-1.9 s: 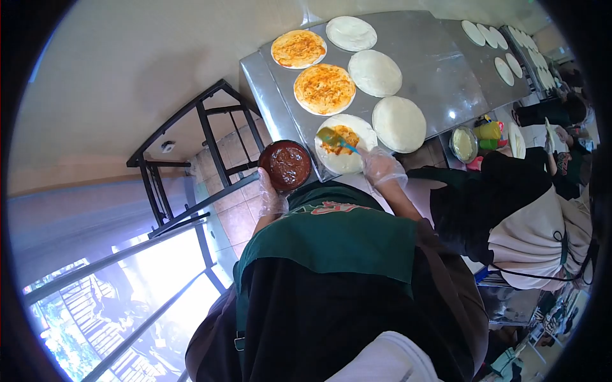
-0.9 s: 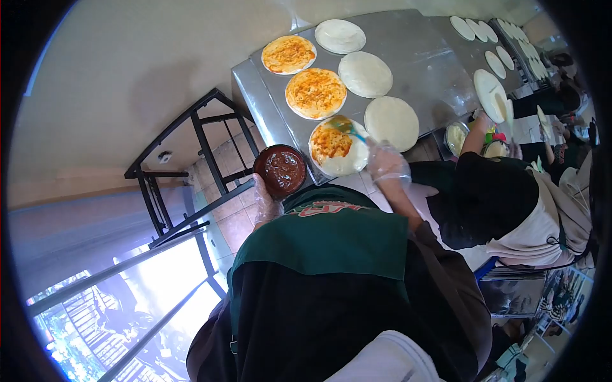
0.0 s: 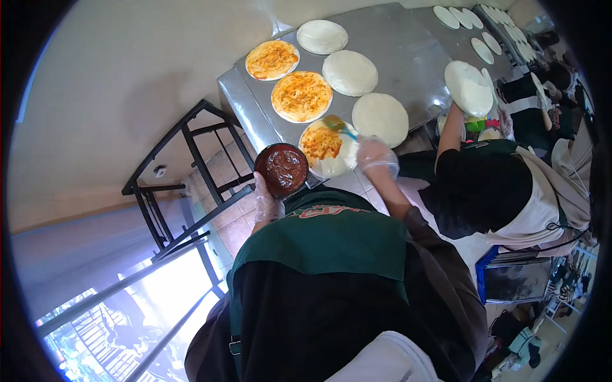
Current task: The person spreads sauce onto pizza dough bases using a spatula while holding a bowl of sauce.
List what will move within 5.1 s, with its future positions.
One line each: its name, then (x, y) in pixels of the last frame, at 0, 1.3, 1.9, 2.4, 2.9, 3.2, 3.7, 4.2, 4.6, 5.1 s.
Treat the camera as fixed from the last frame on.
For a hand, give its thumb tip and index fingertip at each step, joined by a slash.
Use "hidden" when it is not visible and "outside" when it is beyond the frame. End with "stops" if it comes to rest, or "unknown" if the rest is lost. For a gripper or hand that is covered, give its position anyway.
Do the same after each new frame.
dark red bowl of sauce: (281, 169) (311, 154) (292, 162) (278, 168) (278, 170) (279, 166) (286, 166) (287, 163) (287, 160) (287, 157)
green spatula with blue handle: (344, 130) (329, 166) (354, 156) (336, 176) (342, 161) (369, 172) (358, 169) (373, 155) (364, 155) (372, 162)
left hand: (254, 175)/(271, 162) (285, 152)/(294, 149) (267, 163)/(280, 156) (251, 173)/(268, 159) (252, 175)/(267, 162) (254, 170)/(268, 158) (260, 168)/(277, 157) (260, 164)/(277, 152) unknown
right hand: (362, 145)/(362, 147) (355, 181)/(349, 173) (374, 174)/(372, 169) (360, 188)/(355, 182) (371, 178)/(366, 170) (394, 186)/(392, 180) (385, 186)/(382, 178) (390, 177)/(390, 170) (387, 183)/(380, 167) (388, 184)/(389, 174)

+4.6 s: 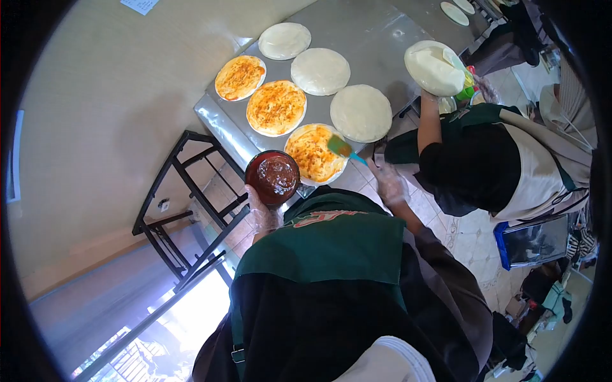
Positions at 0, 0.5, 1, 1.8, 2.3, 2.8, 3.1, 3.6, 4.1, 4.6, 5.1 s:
dark red bowl of sauce: (270, 181) (268, 178) (293, 166) (281, 178) (277, 184) (270, 191) (268, 198) (255, 223) (257, 229) (263, 224) (266, 221)
green spatula with blue handle: (350, 154) (359, 160) (306, 168) (338, 148) (342, 142) (353, 173) (345, 184) (341, 192) (366, 169) (344, 191) (345, 201)
right hand: (380, 178)/(369, 163) (380, 179)/(379, 169) (341, 178)/(334, 170) (363, 167)/(361, 156) (367, 162)/(364, 150) (376, 195)/(372, 185) (368, 206)/(364, 195) (365, 206)/(359, 195) (384, 193)/(384, 184) (361, 215)/(361, 203) (362, 225)/(361, 214)

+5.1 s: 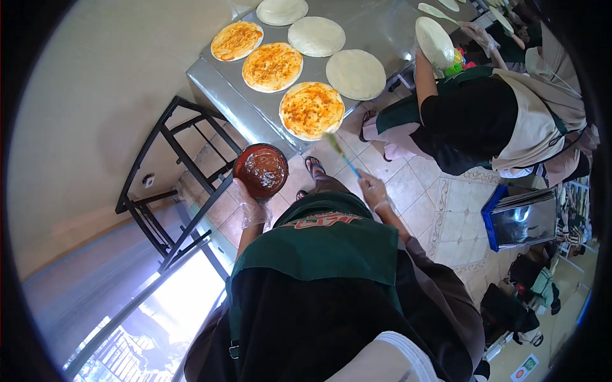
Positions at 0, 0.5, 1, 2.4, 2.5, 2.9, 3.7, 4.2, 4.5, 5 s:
dark red bowl of sauce: (261, 170) (258, 170) (253, 172) (247, 180) (246, 181) (261, 128) (264, 21) (255, 39) (252, 56) (239, 62)
green spatula with blue handle: (342, 156) (339, 143) (355, 118) (301, 118) (295, 117) (283, 121) (286, 2) (286, 5) (283, 11) (275, 3)
right hand: (361, 180)/(359, 169) (358, 171)/(356, 159) (376, 138)/(373, 128) (321, 134)/(318, 130) (326, 142)/(322, 142) (314, 125)/(319, 126) (308, 10)/(309, 16) (308, 12)/(306, 12) (301, 13)/(301, 13) (293, 6)/(291, 5)

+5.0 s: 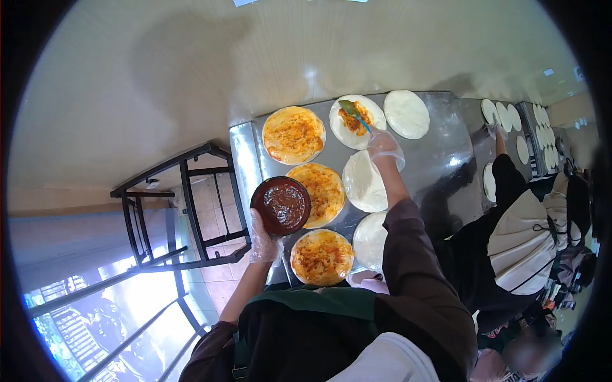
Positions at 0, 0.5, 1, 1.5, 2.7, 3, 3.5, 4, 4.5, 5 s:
dark red bowl of sauce: (280, 205) (280, 209) (282, 211) (280, 210) (275, 220) (274, 220) (273, 222) (274, 223) (270, 222) (270, 220)
green spatula with blue handle: (357, 116) (356, 130) (370, 124) (379, 152) (376, 134) (373, 129) (381, 157) (379, 146) (354, 138) (364, 111)
left hand: (251, 211)/(268, 196) (250, 215)/(266, 201) (253, 215)/(270, 202) (250, 214)/(265, 199) (243, 226)/(259, 210) (244, 226)/(258, 210) (242, 228)/(257, 210) (242, 231)/(257, 214) (241, 230)/(255, 214) (239, 228)/(255, 211)
right hand: (372, 135)/(370, 129) (376, 151)/(374, 142) (386, 145)/(383, 139) (397, 172)/(394, 167) (392, 151)/(392, 145) (393, 145)/(394, 139) (394, 175)/(392, 171) (387, 171)/(388, 163) (372, 160)/(369, 151) (378, 127)/(378, 127)

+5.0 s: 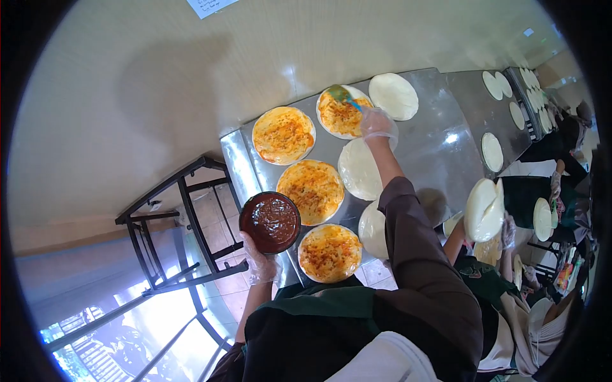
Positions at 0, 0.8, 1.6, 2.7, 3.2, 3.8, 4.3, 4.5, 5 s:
dark red bowl of sauce: (270, 223) (274, 222) (273, 221) (281, 224) (313, 224) (337, 204) (309, 240) (294, 254) (283, 258)
green spatula with blue handle: (349, 100) (341, 120) (370, 106) (364, 150) (337, 224) (372, 201) (363, 191) (384, 181) (365, 181)
left hand: (239, 234)/(254, 216) (244, 233)/(256, 216) (244, 232)/(255, 213) (252, 233)/(268, 213) (298, 225)/(289, 209) (313, 200)/(319, 193) (279, 242)/(296, 225) (265, 258)/(283, 240) (252, 267)/(268, 245)
right hand: (365, 114)/(366, 114) (365, 136)/(365, 134) (384, 124)/(383, 123) (377, 168)/(377, 165) (360, 244)/(357, 246) (386, 230)/(378, 234) (377, 219)/(378, 208) (393, 208)/(394, 195) (380, 207)/(378, 198)

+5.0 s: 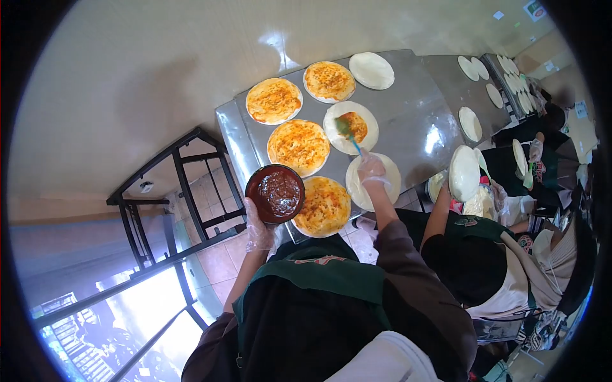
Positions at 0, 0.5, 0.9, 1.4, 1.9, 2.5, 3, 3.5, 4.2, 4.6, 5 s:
dark red bowl of sauce: (275, 194) (273, 206) (274, 210) (272, 214) (272, 217) (303, 222) (310, 228) (312, 230) (310, 230) (311, 235) (309, 236)
green spatula with blue handle: (349, 136) (346, 143) (350, 135) (349, 140) (349, 122) (350, 121) (372, 131) (378, 146) (369, 126) (376, 130) (375, 140)
left hand: (245, 199)/(261, 184) (243, 211)/(259, 196) (245, 215)/(260, 199) (244, 221)/(260, 204) (244, 222)/(259, 209) (267, 212)/(283, 205) (278, 226)/(293, 214) (281, 227)/(296, 215) (278, 229)/(294, 218) (280, 230)/(296, 219) (280, 233)/(296, 221)
right hand: (364, 158)/(362, 152) (364, 167)/(362, 157) (366, 160)/(366, 150) (370, 158)/(368, 152) (363, 137)/(366, 138) (364, 134)/(364, 134) (379, 149)/(378, 147) (388, 161)/(388, 162) (381, 146)/(380, 142) (386, 148)/(386, 143) (384, 160)/(384, 155)

